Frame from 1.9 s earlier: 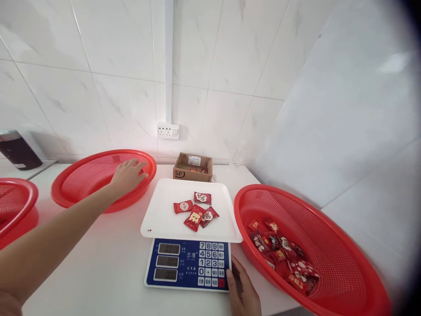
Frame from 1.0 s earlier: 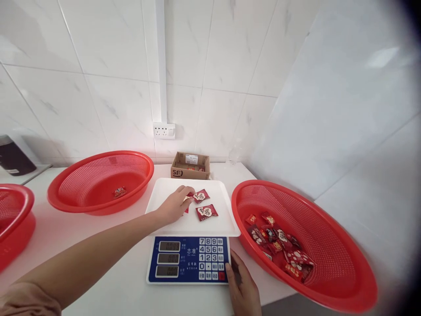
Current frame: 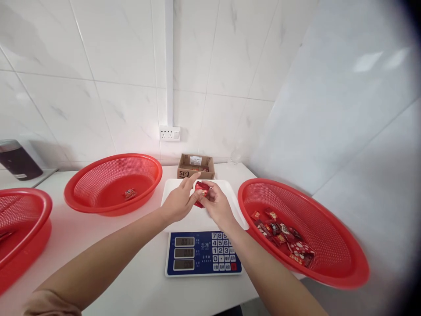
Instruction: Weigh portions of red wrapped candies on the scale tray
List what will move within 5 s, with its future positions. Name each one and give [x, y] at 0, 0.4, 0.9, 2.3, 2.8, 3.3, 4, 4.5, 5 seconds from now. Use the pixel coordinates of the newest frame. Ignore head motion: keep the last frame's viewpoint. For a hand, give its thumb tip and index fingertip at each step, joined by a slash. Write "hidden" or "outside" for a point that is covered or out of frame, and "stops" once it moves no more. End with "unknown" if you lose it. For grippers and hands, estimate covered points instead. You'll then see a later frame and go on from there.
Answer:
bunch of red wrapped candies: [202, 192] [215, 199] [212, 200] [132, 176] stops
red candy with white round label: hidden hidden hidden [211, 199] [159, 164] [116, 200] stops
left hand: [199, 189]/[198, 174] [155, 168]/[154, 162] [210, 208]/[210, 200] [162, 214]/[164, 210] [162, 217]/[165, 216] [182, 216]/[182, 213] [198, 208]/[193, 203] [190, 204]/[187, 202] [188, 201]/[188, 198]
right hand: [198, 194]/[201, 183] [215, 199]/[214, 186] [209, 203]/[208, 192] [212, 206]/[199, 197] [169, 158]/[170, 149] [256, 202]/[251, 194] [289, 250]/[280, 216] [282, 227]/[283, 225] [246, 186]/[246, 189]

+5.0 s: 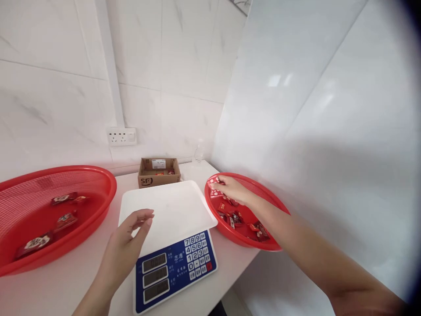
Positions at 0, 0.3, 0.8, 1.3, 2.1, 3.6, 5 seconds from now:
red candy with white dots: [214, 189] [160, 215] [160, 215] [160, 215] [160, 215] [152, 213] [151, 214]
dark red and black candy: [216, 182] [182, 196] [174, 209] [174, 209] [174, 209] [169, 207] [182, 203]
small orange-red candy: hidden hidden hidden hidden [197, 203] [180, 221] [181, 222]
left hand: [152, 218]/[151, 213] [159, 227]/[159, 212] [157, 233]/[159, 217] [158, 232]/[159, 216] [159, 231]/[160, 216] [165, 233]/[162, 219] [68, 255]/[64, 243]
right hand: [210, 184]/[210, 187] [179, 199]/[174, 195] [221, 184]/[215, 181] [219, 220]/[219, 218] [197, 206]/[197, 196] [180, 214]/[170, 211] [227, 232]/[225, 220]

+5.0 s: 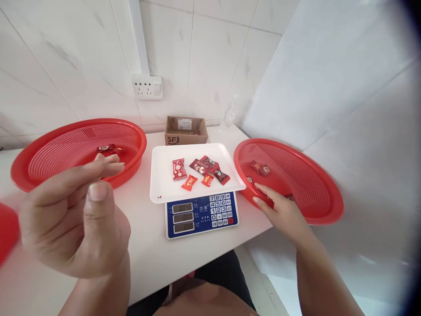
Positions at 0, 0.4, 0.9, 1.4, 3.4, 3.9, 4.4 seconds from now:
left hand: [107, 180]/[102, 170] [131, 176]/[126, 167] [137, 189]/[132, 172] [123, 194]/[115, 179] [179, 188]/[178, 177] [179, 190]/[177, 183] [179, 189]/[178, 182]
right hand: [256, 196]/[255, 185] [256, 197]/[254, 185] [256, 195]/[254, 183] [255, 194]/[252, 183] [259, 176]/[256, 183] [259, 174]/[258, 172] [213, 162]/[213, 161]

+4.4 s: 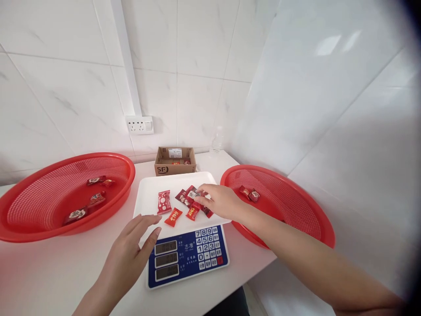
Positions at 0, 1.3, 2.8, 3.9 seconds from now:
orange-red candy: [173, 217] [179, 228] [174, 228] [171, 219]
red candy with white strip label: [197, 195] hidden [179, 215] [181, 210]
left hand: [158, 229]/[161, 220] [191, 228]/[187, 211] [180, 218]/[179, 199] [117, 222]/[110, 204]
right hand: [196, 197]/[197, 194] [199, 226]/[200, 210] [189, 214]/[190, 199] [208, 235]/[204, 217]

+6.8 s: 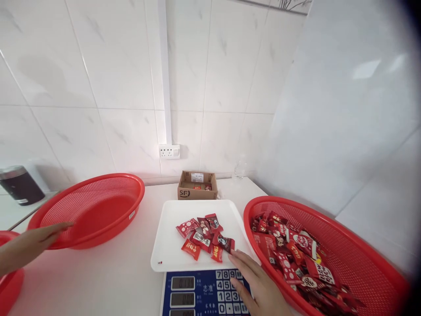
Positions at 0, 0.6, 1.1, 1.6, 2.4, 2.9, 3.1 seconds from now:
red plastic basket: hidden [103, 226] [98, 236] stops
small orange-red candy: [216, 253] [216, 253] [218, 240] [176, 206] [103, 236] stops
dark red candy with black label: [225, 242] [224, 242] hidden hidden [122, 234] stops
red candy with white strip label: [202, 240] [202, 240] [202, 240] [202, 240] [199, 236] [207, 231] [197, 219]
right hand: [234, 278]/[227, 256] [221, 257]/[220, 234] [217, 247]/[212, 236] [159, 213]/[163, 205] [187, 236]/[189, 223] [204, 218]/[198, 214] [196, 207]/[191, 203]

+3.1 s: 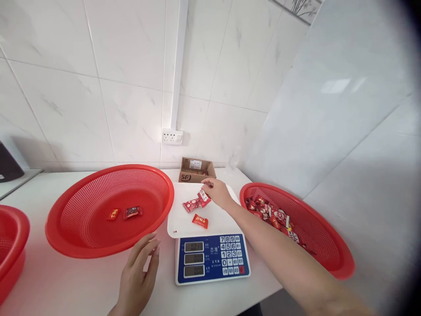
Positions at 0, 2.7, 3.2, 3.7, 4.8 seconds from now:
red candy with white strip label: [204, 197] hidden [123, 200] stops
right hand: [203, 186]/[198, 183] [277, 244]/[263, 226] [278, 214]/[270, 215] [275, 233]/[271, 224] [264, 264]/[243, 242]

